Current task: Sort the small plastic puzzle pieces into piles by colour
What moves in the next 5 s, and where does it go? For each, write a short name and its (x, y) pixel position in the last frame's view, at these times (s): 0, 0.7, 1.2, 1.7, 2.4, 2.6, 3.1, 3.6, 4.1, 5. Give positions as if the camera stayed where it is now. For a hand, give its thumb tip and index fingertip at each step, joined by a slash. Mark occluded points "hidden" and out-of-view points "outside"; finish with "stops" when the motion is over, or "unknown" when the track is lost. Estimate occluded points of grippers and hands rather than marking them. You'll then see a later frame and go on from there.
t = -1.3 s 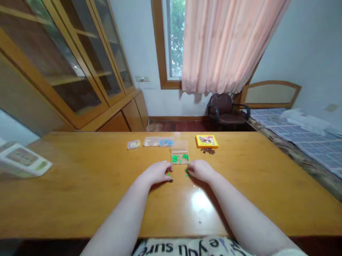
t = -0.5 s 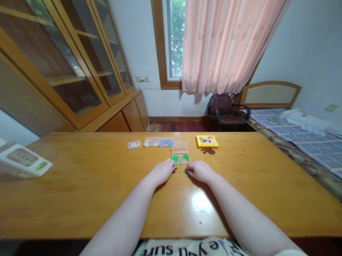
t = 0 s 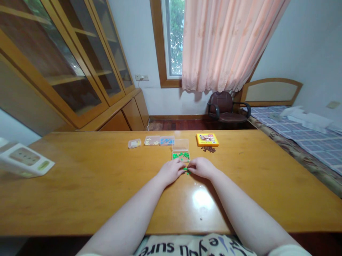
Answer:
left hand: (184, 172)/(185, 168) (182, 172)/(181, 169) (181, 172)/(180, 169) (181, 171)/(181, 170) (186, 175)/(188, 172) (188, 178)/(189, 177) (183, 173)/(184, 170) (182, 172)/(183, 172) (181, 172)/(182, 171) (177, 162)/(169, 145)
right hand: (189, 169)/(189, 170) (187, 170)/(186, 172) (186, 170)/(186, 173) (185, 170)/(185, 172) (191, 158)/(190, 156) (192, 165)/(190, 165) (191, 172)/(188, 172) (189, 168)/(188, 169) (191, 158)/(189, 157) (188, 161)/(191, 147)

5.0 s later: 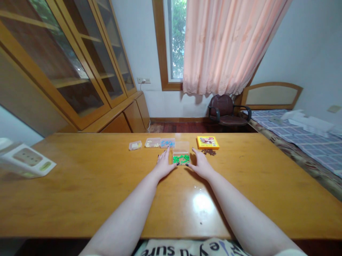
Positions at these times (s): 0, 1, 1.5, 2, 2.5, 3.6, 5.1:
clear plastic box of green pieces: (181, 158) (182, 162) (181, 160) (182, 160) (183, 158) (186, 148) (183, 144)
yellow hinged plastic box: (208, 142) (208, 142) (208, 142) (208, 142) (208, 142) (208, 142) (218, 176)
left hand: (177, 164)/(169, 147) (179, 170)/(176, 154) (176, 166)/(178, 157) (180, 170)/(180, 159) (179, 168)/(181, 158) (177, 161)/(174, 150) (183, 172)/(184, 158)
right hand: (188, 164)/(192, 149) (187, 169)/(188, 155) (190, 164)/(185, 161) (184, 173)/(183, 163) (185, 173)/(184, 161) (180, 163)/(184, 150) (221, 193)/(223, 181)

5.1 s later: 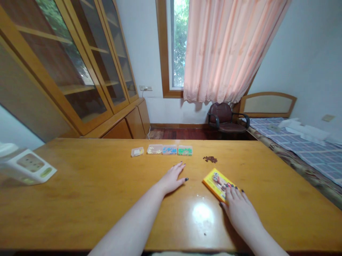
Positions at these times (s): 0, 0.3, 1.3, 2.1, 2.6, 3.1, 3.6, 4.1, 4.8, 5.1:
yellow hinged plastic box: (220, 185) (192, 175) (189, 170) (187, 165) stops
pile of small brown puzzle pieces: (211, 159) (211, 159) (211, 159) (211, 159) hidden hidden hidden (184, 192) (189, 191) (189, 191)
left hand: (186, 180)/(185, 166) (185, 191)/(184, 165) (175, 164)/(174, 160) (177, 168)/(178, 160) (183, 176)/(183, 164) (181, 175)/(181, 164) (183, 178)/(185, 167) (182, 174)/(183, 165) (183, 175)/(185, 176) (181, 173)/(183, 174)
right hand: (224, 203)/(225, 190) (200, 188)/(195, 174) (198, 163)/(199, 160) (194, 166)/(194, 159) (202, 161)/(207, 152) (202, 175)/(201, 164) (187, 218)/(185, 192) (187, 196)/(182, 187) (205, 172)/(200, 166) (208, 168)/(205, 162)

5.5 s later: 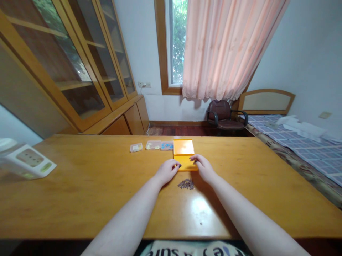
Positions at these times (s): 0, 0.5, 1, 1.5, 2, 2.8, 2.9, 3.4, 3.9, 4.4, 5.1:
small brown puzzle piece: (200, 168) (200, 168) (195, 163) (183, 166) stops
left hand: (179, 166)/(181, 167) (178, 166)/(180, 167) (177, 179)/(178, 178) (177, 190)/(179, 187) (175, 183)/(176, 184) (181, 193)/(178, 187) (181, 193)/(179, 185) (182, 185)/(180, 183) (178, 179)/(179, 177) stops
right hand: (195, 161)/(190, 158) (201, 167)/(198, 163) (196, 163)/(195, 162) (189, 179)/(185, 179) (189, 179)/(187, 180) (194, 165)/(192, 162) (194, 167)/(193, 167) (191, 188)/(194, 184) (187, 192)/(188, 195) (192, 171)/(194, 174) (193, 171)/(194, 175)

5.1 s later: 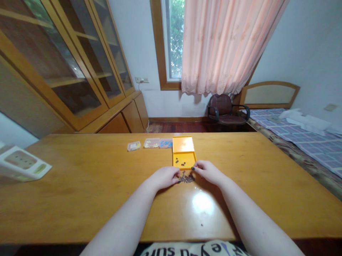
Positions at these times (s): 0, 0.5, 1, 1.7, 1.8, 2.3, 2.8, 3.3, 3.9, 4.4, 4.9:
left hand: (178, 180)/(179, 178) (178, 172)/(178, 174) (181, 177)/(185, 176) (179, 176)/(182, 174) (179, 176)/(182, 176) (178, 174)/(178, 176) (178, 171)/(179, 169) (178, 176)/(180, 176) stops

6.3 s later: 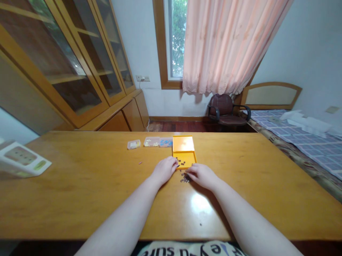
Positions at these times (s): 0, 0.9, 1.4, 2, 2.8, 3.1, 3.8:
left hand: (177, 165)/(177, 166) (113, 155)/(114, 153) (118, 157)/(118, 159) (168, 155)/(170, 155) (177, 173)/(179, 174) (178, 174)/(180, 175) (178, 170)/(178, 171)
right hand: (188, 174)/(186, 174) (188, 175)/(187, 177) (188, 174)/(188, 177) (191, 167)/(190, 170) (194, 168)/(193, 169) (195, 173)/(190, 174) (194, 175)/(189, 176)

